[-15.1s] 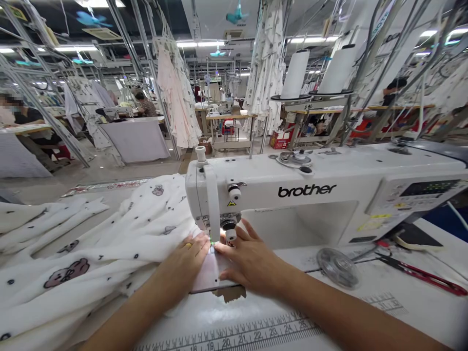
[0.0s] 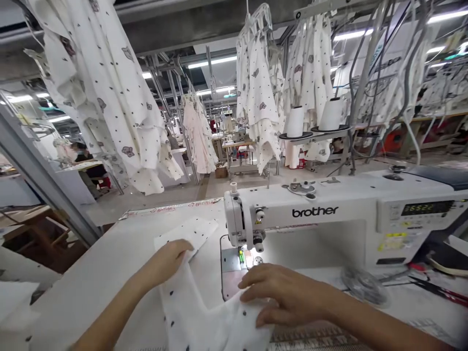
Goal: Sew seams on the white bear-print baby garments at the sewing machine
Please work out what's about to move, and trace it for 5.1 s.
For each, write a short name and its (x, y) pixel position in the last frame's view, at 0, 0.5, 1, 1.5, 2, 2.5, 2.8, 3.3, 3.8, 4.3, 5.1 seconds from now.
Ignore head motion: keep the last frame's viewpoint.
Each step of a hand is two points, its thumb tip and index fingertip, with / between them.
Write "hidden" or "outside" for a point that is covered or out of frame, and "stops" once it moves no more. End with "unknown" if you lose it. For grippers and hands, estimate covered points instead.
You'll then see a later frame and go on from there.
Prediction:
small white bear-print fabric piece: (194, 307) (191, 280) (194, 271) (201, 261) (201, 258) (199, 258) (202, 264) (201, 264) (198, 258) (199, 255) (195, 254)
left hand: (184, 251)/(195, 253) (211, 266)/(222, 254) (224, 289)/(244, 278) (225, 274)/(241, 263) (225, 272)/(242, 264) (224, 266)/(243, 259) (229, 273)/(246, 271) (228, 275)/(249, 279) (227, 263)/(248, 263) (225, 260)/(246, 262) (226, 259)/(241, 259)
right hand: (258, 330)/(242, 303) (268, 309)/(261, 326) (252, 301)/(246, 291) (252, 284)/(248, 274) (253, 284)/(252, 271) (254, 281)/(251, 266) (257, 285)/(256, 278) (256, 282)/(249, 274) (255, 280)/(246, 270) (252, 283)/(247, 267) (253, 277)/(249, 265)

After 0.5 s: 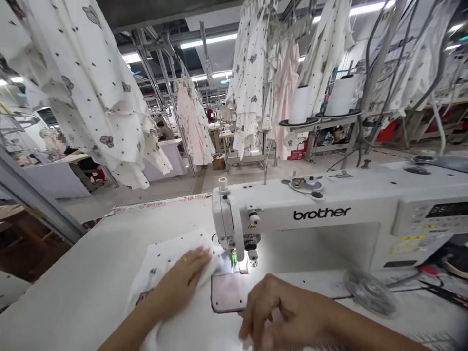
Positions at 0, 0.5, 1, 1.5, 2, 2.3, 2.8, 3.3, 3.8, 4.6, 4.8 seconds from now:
small white bear-print fabric piece: (172, 292) (177, 279) (187, 266) (187, 263) (185, 264) (187, 271) (186, 270) (183, 264) (184, 259) (181, 258) (173, 259)
left hand: (200, 270)/(212, 256) (212, 298)/(235, 286) (214, 279)/(233, 267) (215, 277)/(234, 268) (214, 271)/(234, 262) (219, 279)/(237, 276) (217, 282)/(241, 285) (217, 267)/(240, 268) (215, 264)/(238, 266) (216, 262)/(233, 262) (208, 249)/(216, 247)
right hand: (260, 342)/outside (242, 314)/(237, 300) (244, 293)/(240, 280) (245, 291)/(244, 276) (246, 288)/(244, 270) (250, 293)/(248, 285) (248, 290)/(241, 281) (247, 288)/(238, 275) (244, 291)/(239, 271) (245, 284)/(241, 269) (245, 281)/(241, 270)

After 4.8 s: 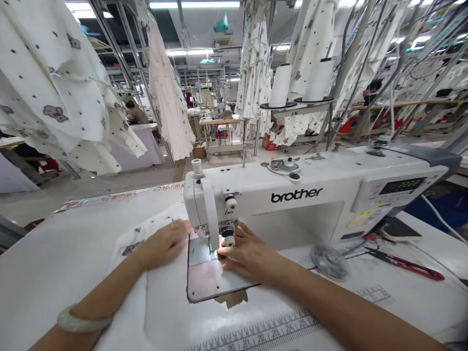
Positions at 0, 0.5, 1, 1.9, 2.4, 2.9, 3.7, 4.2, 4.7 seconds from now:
small white bear-print fabric piece: (143, 253) (148, 316) (146, 293) (151, 290) (151, 283) (156, 273) (152, 273) (154, 288) (181, 317)
left hand: (184, 239)/(193, 237) (190, 259)/(185, 264) (200, 272)/(213, 267) (193, 268)/(215, 256) (194, 274)/(217, 267) (193, 260)/(212, 257) (192, 256)/(212, 249) (134, 241)/(137, 237) unknown
right hand: (222, 267)/(219, 256) (220, 279)/(210, 268) (220, 299)/(220, 294) (218, 272)/(213, 266) (220, 276)/(218, 272) (223, 275)/(218, 262) (222, 267)/(219, 257) (222, 271)/(218, 266) (217, 323)/(208, 298)

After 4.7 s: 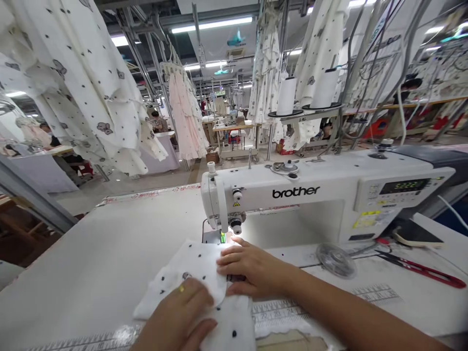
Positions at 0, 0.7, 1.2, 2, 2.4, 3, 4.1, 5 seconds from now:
large white bear-print garment panel: hidden hidden hidden hidden hidden (49, 337) (157, 291) (167, 265)
right hand: (227, 296)/(220, 277) (229, 282)/(222, 270) (230, 278)/(221, 269) (234, 276)/(219, 266) (237, 282)/(225, 274) (157, 332)/(164, 301) (222, 281)/(226, 242) (228, 263)/(224, 259)

